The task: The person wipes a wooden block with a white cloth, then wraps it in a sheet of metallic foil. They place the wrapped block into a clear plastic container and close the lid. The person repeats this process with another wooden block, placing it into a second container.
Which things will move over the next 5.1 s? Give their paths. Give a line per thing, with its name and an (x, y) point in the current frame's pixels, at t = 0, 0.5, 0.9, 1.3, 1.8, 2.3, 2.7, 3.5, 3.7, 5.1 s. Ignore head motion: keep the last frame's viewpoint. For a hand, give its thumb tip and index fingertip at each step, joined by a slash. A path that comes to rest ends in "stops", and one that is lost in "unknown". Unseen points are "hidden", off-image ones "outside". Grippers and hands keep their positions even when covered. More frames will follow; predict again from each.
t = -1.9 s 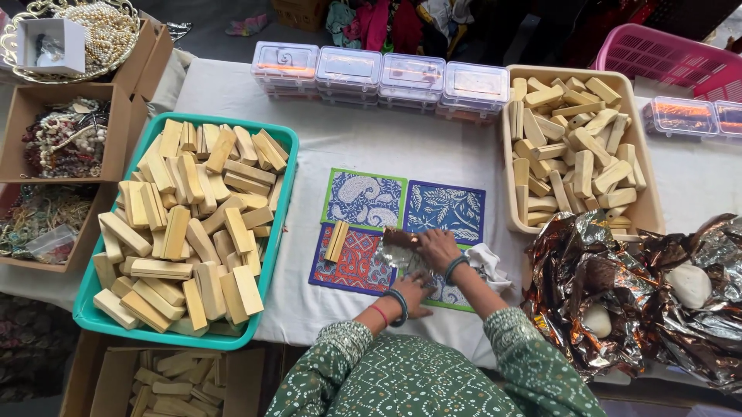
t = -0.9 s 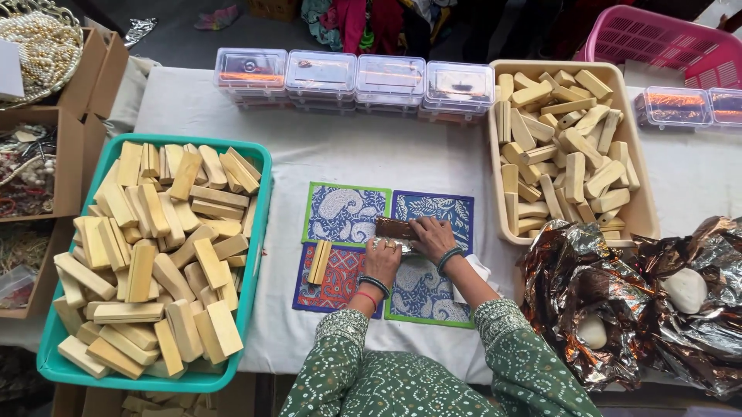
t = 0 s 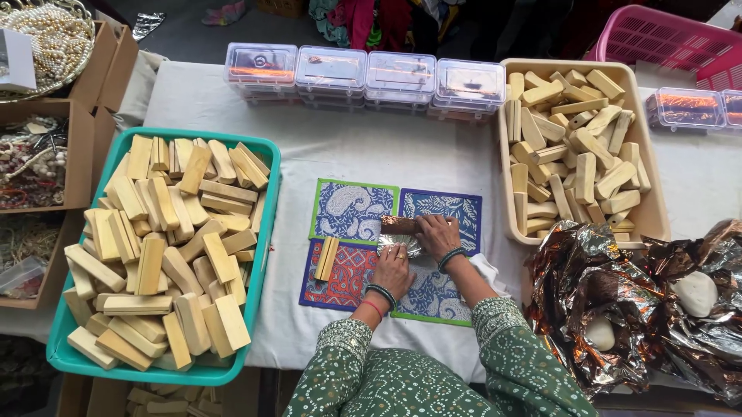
copper foil-wrapped block: (405, 226) (405, 225) (404, 224) (405, 224) (403, 237) (403, 242) (402, 250) (411, 251) (413, 253) (334, 283)
left hand: (416, 275)/(404, 249) (425, 279)/(422, 244) (425, 282)/(420, 247) (425, 282)/(419, 249) (425, 284)/(419, 250) (424, 283)/(417, 253) (421, 296)/(417, 271) (401, 252)/(400, 239) (401, 252)/(399, 242) (326, 299)/(317, 288)
right hand: (417, 235)/(417, 215) (414, 237)/(418, 211) (421, 233)/(423, 213) (417, 233)/(421, 215) (420, 243)/(422, 234) (419, 255)/(415, 236) (419, 259)/(413, 249) (430, 262)/(430, 244) (431, 254)/(436, 237) (351, 273)/(342, 268)

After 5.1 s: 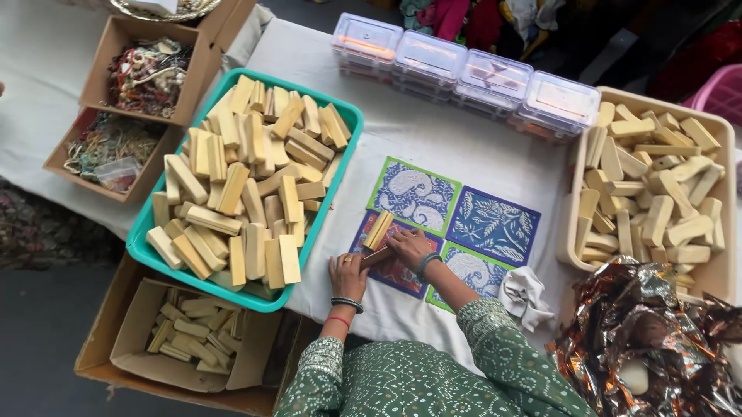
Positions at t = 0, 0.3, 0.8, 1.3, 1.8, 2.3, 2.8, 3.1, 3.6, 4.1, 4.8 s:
copper foil-wrapped block: (378, 257) (377, 258) (375, 242) (373, 241) (371, 239) stops
grooved pale wooden block: (378, 229) (378, 231) (417, 203) (460, 261) (477, 268) stops
silver and copper foil sheet: hidden hidden hidden hidden hidden (665, 329) (662, 333) (660, 321) (513, 258) (466, 248) (428, 249)
left hand: (367, 270)/(362, 257) (368, 271)/(363, 256) (362, 264)/(353, 255) (363, 263)/(348, 245) (381, 253)/(363, 235) (472, 278)/(469, 258) (463, 279)/(461, 268) (471, 279)/(470, 268) (519, 283)/(510, 258) (424, 247)/(430, 246) (422, 250)/(419, 250)
right hand: (397, 251)/(389, 245) (393, 240)/(379, 227) (418, 213)/(422, 204) (459, 269)/(467, 261) (480, 282)/(491, 271) (631, 324)/(648, 323) (667, 345)/(659, 347) (695, 347)/(685, 353) (525, 302)/(523, 291) (505, 283)/(505, 287) (452, 310)/(452, 312)

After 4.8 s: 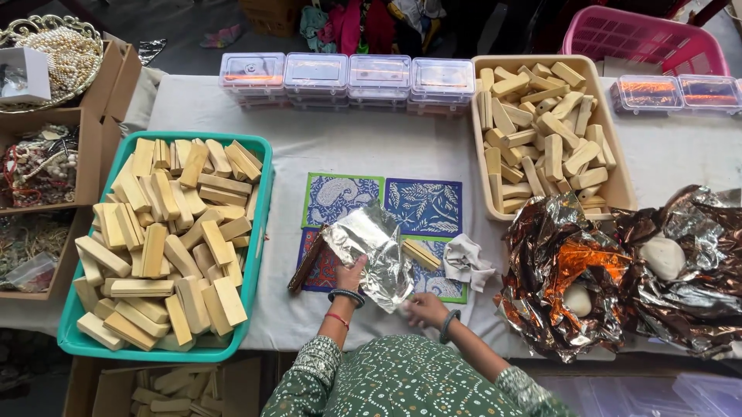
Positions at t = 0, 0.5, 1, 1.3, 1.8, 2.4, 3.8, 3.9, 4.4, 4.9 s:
grooved pale wooden block: (420, 254) (424, 251) (430, 257) (446, 222) (401, 252) (399, 238) (401, 225) stops
silver and copper foil sheet: (371, 253) (381, 261) (374, 240) (392, 251) (391, 262) (384, 268) (394, 258) (395, 257) (397, 248) (397, 247)
left hand: (366, 255)/(365, 256) (372, 253)/(372, 258) (371, 256)/(367, 261) (383, 257)/(380, 257) (376, 255)/(373, 250) (405, 295)/(403, 276) (409, 307)/(421, 280) (410, 307)/(421, 280) (404, 296)/(412, 266) (418, 308)/(427, 276)
right hand: (410, 302)/(410, 304) (429, 260)/(427, 244) (433, 275)/(436, 259) (447, 234)/(458, 217) (402, 260)/(401, 251) (404, 248)/(405, 233) (411, 229)/(412, 215) (421, 220)/(425, 207) (426, 219)/(431, 214) (409, 214)/(409, 197)

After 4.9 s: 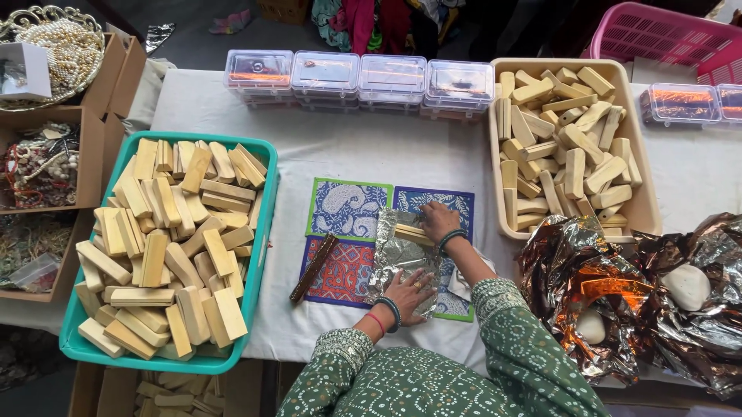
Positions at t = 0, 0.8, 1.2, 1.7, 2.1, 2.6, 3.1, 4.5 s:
silver and copper foil sheet: (406, 259) (404, 259) (409, 261) (412, 263) (410, 268) (402, 267) (404, 255) (422, 259)
left hand: (425, 323)/(436, 289) (436, 308)/(436, 288) (415, 253)/(414, 241) (403, 240)/(405, 236) (401, 247)/(395, 222) (382, 247)/(387, 233) (381, 253)/(381, 252) (409, 243)/(408, 240)
right hand: (420, 225)/(420, 207) (423, 228)/(422, 223) (424, 233)/(424, 228) (430, 234)/(427, 230) (425, 255)/(420, 248) (424, 256)/(420, 250) (427, 259)/(421, 250) (438, 241)/(440, 232)

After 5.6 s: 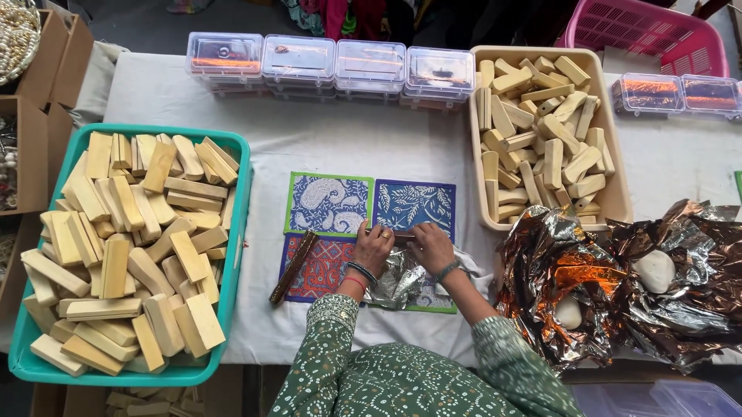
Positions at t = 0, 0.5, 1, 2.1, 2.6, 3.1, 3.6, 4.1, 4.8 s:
silver and copper foil sheet: (398, 264) (394, 266) (394, 267) (381, 261) (380, 256) (382, 247) (381, 243) (384, 243) (378, 246)
left hand: (388, 242)/(390, 232) (384, 239)/(389, 225) (384, 240)/(388, 229) (397, 290)/(397, 273) (412, 318)/(418, 286) (411, 312)/(416, 283) (412, 309)/(417, 275) (412, 316)/(419, 278) (412, 320)/(416, 280)
right hand: (409, 246)/(410, 237) (405, 248)/(402, 230) (400, 245)/(400, 232) (398, 253)/(401, 239) (398, 248)/(401, 240) (399, 240)/(403, 233) (399, 238)/(400, 229) (397, 237)/(397, 222) (397, 242)/(393, 229)

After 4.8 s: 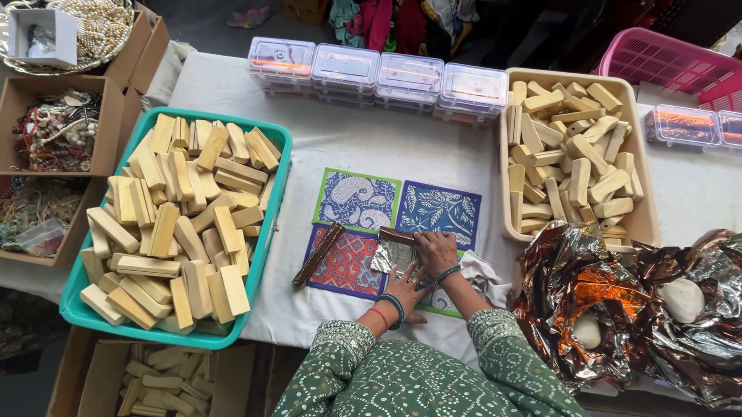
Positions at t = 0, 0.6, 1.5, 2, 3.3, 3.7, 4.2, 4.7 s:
silver and copper foil sheet: (399, 247) (400, 249) (395, 252) (393, 261) (399, 275) (403, 284) (393, 283) (377, 281)
left hand: (424, 324)/(432, 285) (426, 326)/(428, 289) (424, 332)/(428, 287) (421, 334)/(426, 293) (389, 277)/(393, 267) (384, 288)/(390, 274) (387, 288)/(381, 270) (348, 267)/(356, 272)
right hand: (418, 245)/(415, 232) (418, 258)/(416, 238) (411, 257)/(413, 248) (407, 267)/(407, 256) (408, 284)/(406, 270) (413, 296)/(412, 276) (414, 296)/(410, 278) (394, 287)/(390, 275)

